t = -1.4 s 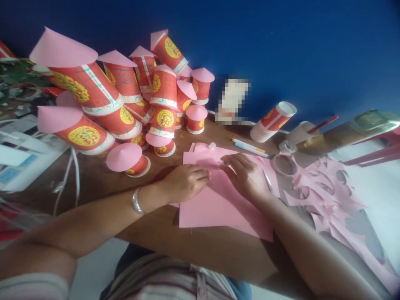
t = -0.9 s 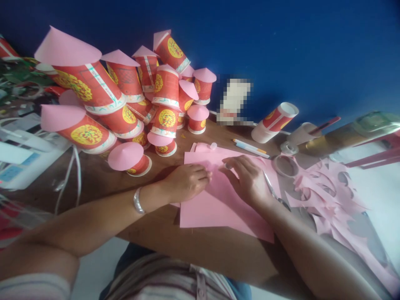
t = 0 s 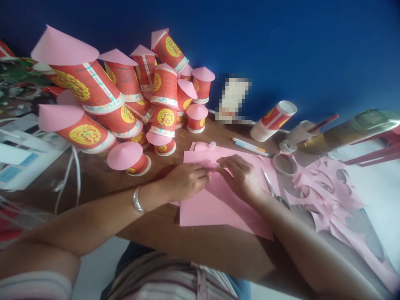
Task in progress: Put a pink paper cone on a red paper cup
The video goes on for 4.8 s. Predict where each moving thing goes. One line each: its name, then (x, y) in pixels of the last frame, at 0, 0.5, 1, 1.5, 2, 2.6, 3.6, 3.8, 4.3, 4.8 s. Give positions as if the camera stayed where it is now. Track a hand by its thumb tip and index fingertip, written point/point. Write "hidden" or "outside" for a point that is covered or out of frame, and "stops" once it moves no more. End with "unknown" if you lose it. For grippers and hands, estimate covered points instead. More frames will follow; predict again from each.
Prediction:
white glue stick: (222, 166) (236, 157) (230, 161) (223, 169) (238, 159) (234, 160) (242, 152) (237, 148) (247, 140) (240, 147)
small white glue stick cap: (212, 145) (212, 145) (212, 145) (212, 145) (212, 145) (212, 145) hidden hidden (213, 145) (225, 143)
left hand: (208, 181)/(209, 181) (208, 181)/(212, 180) (207, 181)/(211, 179) (207, 180)/(209, 181) (209, 180)/(210, 179) (209, 180)/(210, 180) (243, 157)/(238, 153) (238, 152)/(229, 153) (214, 144)/(217, 134) (225, 144)/(222, 138)
right hand: (218, 168)/(217, 167) (229, 160)/(228, 158) (225, 161)/(224, 160) (222, 170)/(219, 167) (233, 157)/(232, 157) (228, 158)/(227, 158) (253, 156)/(244, 154) (240, 158)/(240, 152) (249, 149)/(251, 146) (246, 150)/(245, 149)

